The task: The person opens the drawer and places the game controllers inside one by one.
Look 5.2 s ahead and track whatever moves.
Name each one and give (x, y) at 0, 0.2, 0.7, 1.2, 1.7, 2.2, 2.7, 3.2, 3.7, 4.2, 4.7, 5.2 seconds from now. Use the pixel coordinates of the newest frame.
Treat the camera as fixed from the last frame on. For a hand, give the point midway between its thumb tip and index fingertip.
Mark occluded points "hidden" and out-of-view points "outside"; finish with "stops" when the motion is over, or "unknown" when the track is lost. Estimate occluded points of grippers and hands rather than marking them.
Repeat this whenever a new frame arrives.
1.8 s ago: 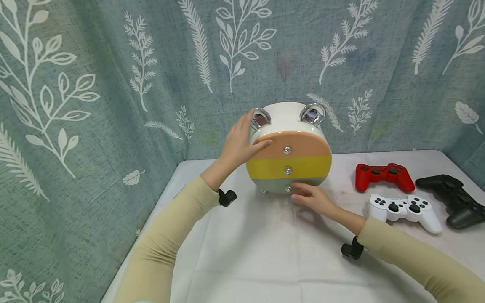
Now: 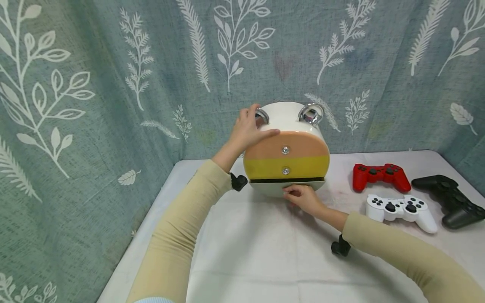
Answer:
gray-green drawer: (285, 188) (286, 191) (288, 198) (288, 205) (289, 209) (290, 213) stops
right hand: (273, 193) (274, 198) (274, 209) (273, 218) (275, 223) (277, 228) (277, 233) (282, 228) (302, 202) (336, 175) (365, 178) (374, 191)

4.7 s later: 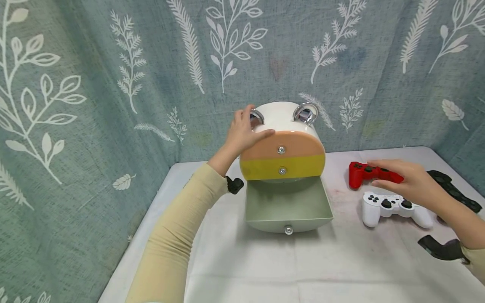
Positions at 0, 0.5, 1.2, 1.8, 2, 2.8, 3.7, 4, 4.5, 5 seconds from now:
white game controller: (396, 206) (396, 206) (396, 206) (394, 206) (395, 205) (384, 187) (358, 180) (347, 180) (327, 183) (308, 189)
right hand: (359, 176) (369, 188) (368, 204) (373, 207) (373, 207) (364, 189) (337, 179) (326, 180) (306, 184) (290, 190)

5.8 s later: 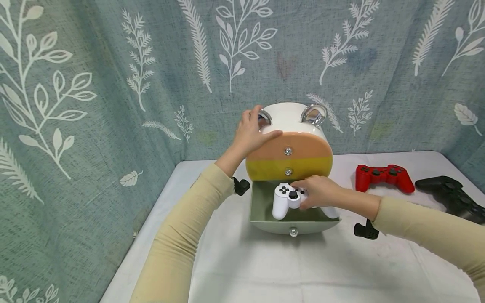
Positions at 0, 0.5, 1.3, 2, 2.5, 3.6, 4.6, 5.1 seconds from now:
white game controller: (304, 199) (298, 201) (295, 203) (294, 203) (294, 197) stops
right hand: (286, 197) (280, 200) (276, 201) (276, 202) (277, 197) (282, 239) (279, 231) (280, 223)

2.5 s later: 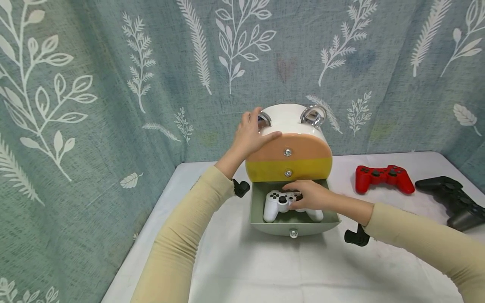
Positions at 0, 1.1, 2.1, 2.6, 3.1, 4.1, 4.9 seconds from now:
gray-green drawer: (293, 223) (293, 223) (293, 221) (293, 214) (291, 205) (289, 192) (287, 186)
right hand: (277, 198) (282, 240) (279, 232) (280, 224) (277, 215) (275, 199) (275, 193)

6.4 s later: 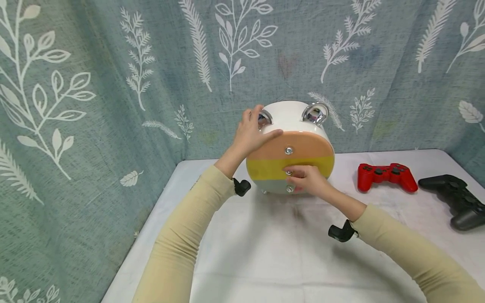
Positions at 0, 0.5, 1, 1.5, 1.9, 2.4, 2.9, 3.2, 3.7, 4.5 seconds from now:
yellow drawer: (289, 168) (290, 168) (290, 170) (290, 174) (291, 178) (292, 183) (293, 189) (294, 193) (294, 196) (294, 197)
right hand: (275, 176) (276, 173) (277, 174) (276, 180) (276, 188) (277, 197) (278, 206) (279, 213) (279, 218) (282, 218)

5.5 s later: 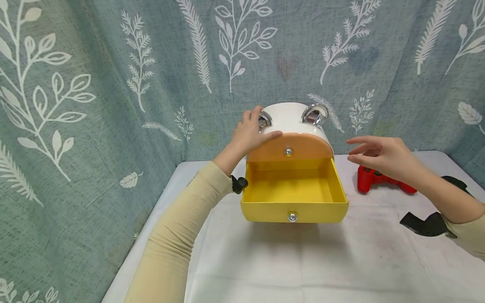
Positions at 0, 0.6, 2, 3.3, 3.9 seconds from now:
right hand: (337, 151) (357, 149) (366, 174) (365, 177) (367, 169)

